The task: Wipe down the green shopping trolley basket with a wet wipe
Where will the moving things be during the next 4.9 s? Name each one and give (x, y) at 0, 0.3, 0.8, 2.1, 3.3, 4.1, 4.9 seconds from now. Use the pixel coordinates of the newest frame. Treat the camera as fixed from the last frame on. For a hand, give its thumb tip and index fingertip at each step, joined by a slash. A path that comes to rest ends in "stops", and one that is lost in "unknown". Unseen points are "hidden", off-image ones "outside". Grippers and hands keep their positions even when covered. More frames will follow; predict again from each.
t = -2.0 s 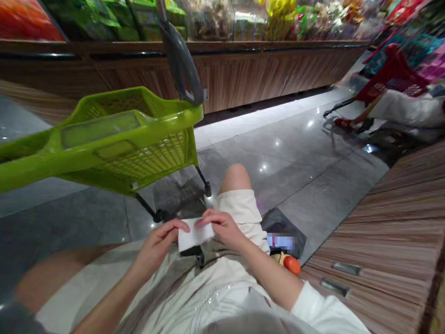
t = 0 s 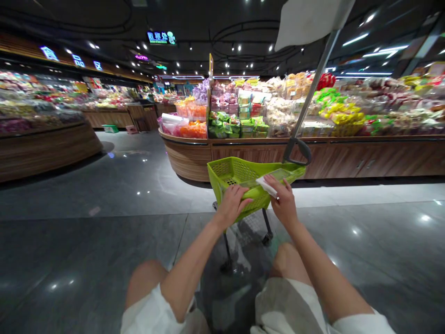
white wet wipe: (267, 186) (264, 192) (255, 198) (254, 195) (253, 198) (262, 191) (255, 192)
right hand: (274, 192)/(264, 178) (270, 201)/(262, 184) (263, 208)/(254, 187) (263, 205)/(251, 188) (262, 207)/(250, 191) (266, 205)/(255, 187) (262, 203)/(252, 187)

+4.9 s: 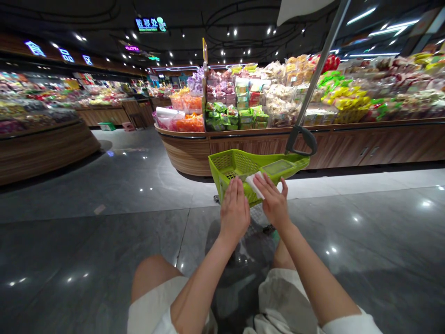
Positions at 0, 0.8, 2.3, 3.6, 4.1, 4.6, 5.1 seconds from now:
white wet wipe: (255, 185) (256, 184) (248, 192) (257, 185) (268, 178) (252, 187) (249, 193)
right hand: (263, 195)/(251, 179) (264, 196)/(253, 178) (257, 200)/(245, 183) (266, 197)/(255, 179) (272, 192)/(264, 172) (263, 197)/(252, 179) (257, 201)/(245, 184)

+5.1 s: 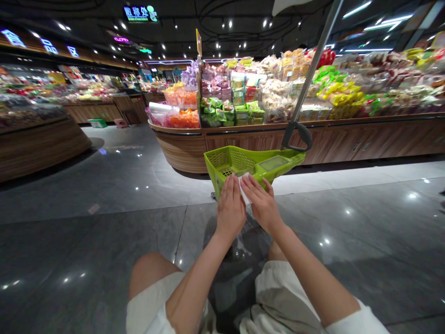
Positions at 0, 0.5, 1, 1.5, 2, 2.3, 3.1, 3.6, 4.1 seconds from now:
white wet wipe: (245, 188) (244, 189) (248, 187) (257, 180) (265, 175) (248, 185) (246, 188) (260, 177) (245, 189)
right hand: (253, 197)/(241, 180) (253, 198)/(240, 181) (261, 196)/(248, 179) (265, 191)/(254, 174) (271, 188)/(262, 169) (260, 195)/(247, 178) (257, 197)/(244, 180) (265, 191)/(255, 171) (258, 196)/(245, 179)

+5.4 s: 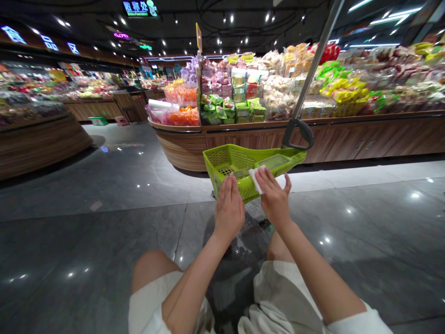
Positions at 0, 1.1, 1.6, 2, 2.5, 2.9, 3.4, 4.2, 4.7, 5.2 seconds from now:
white wet wipe: (256, 180) (238, 185) (227, 193) (228, 189) (231, 187) (233, 186) (228, 192) (251, 179) (255, 178) (246, 182)
left hand: (239, 197)/(235, 176) (228, 198)/(226, 178) (221, 201)/(218, 180) (223, 200)/(218, 180) (223, 198)/(219, 178) stops
right hand: (264, 190)/(253, 171) (248, 194)/(237, 177) (236, 199)/(222, 184) (240, 199)/(226, 181) (241, 196)/(230, 179) (244, 194)/(232, 177) (239, 202)/(223, 183) (258, 193)/(249, 171) (262, 192)/(254, 170) (257, 194)/(246, 174)

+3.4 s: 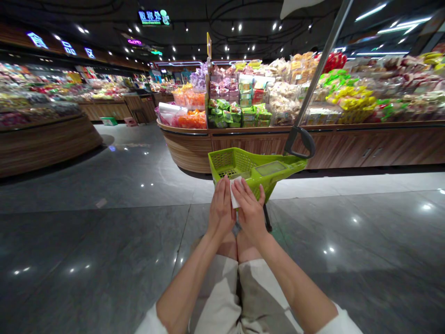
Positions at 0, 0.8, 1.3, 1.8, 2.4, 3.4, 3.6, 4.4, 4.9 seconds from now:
white wet wipe: (236, 193) (258, 182) (262, 181) (253, 184) (258, 182) (238, 189) (243, 188) (255, 185) (254, 183)
right hand: (246, 203)/(232, 184) (265, 195)/(257, 173) (269, 194)/(261, 173) (263, 196)/(253, 176) (267, 195)/(258, 174) (244, 199)/(238, 183) (253, 198)/(241, 182) (263, 196)/(255, 175) (261, 194)/(252, 175)

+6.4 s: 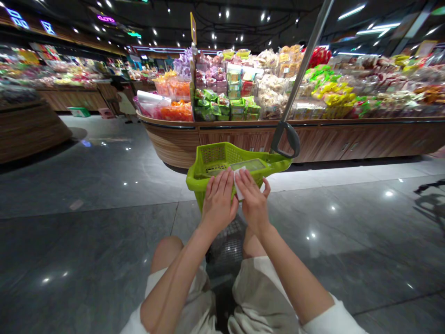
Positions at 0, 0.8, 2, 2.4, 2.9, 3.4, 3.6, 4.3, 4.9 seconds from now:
white wet wipe: (238, 183) (261, 172) (266, 176) (261, 178) (264, 176) (271, 174) (242, 185) (268, 174) (246, 182)
right hand: (250, 193)/(239, 172) (266, 187)/(260, 164) (270, 189)/(265, 168) (265, 190)/(261, 172) (266, 188)/(266, 169) (273, 187)/(272, 166) (252, 194)/(243, 178) (269, 189)/(268, 168) (257, 192)/(248, 176)

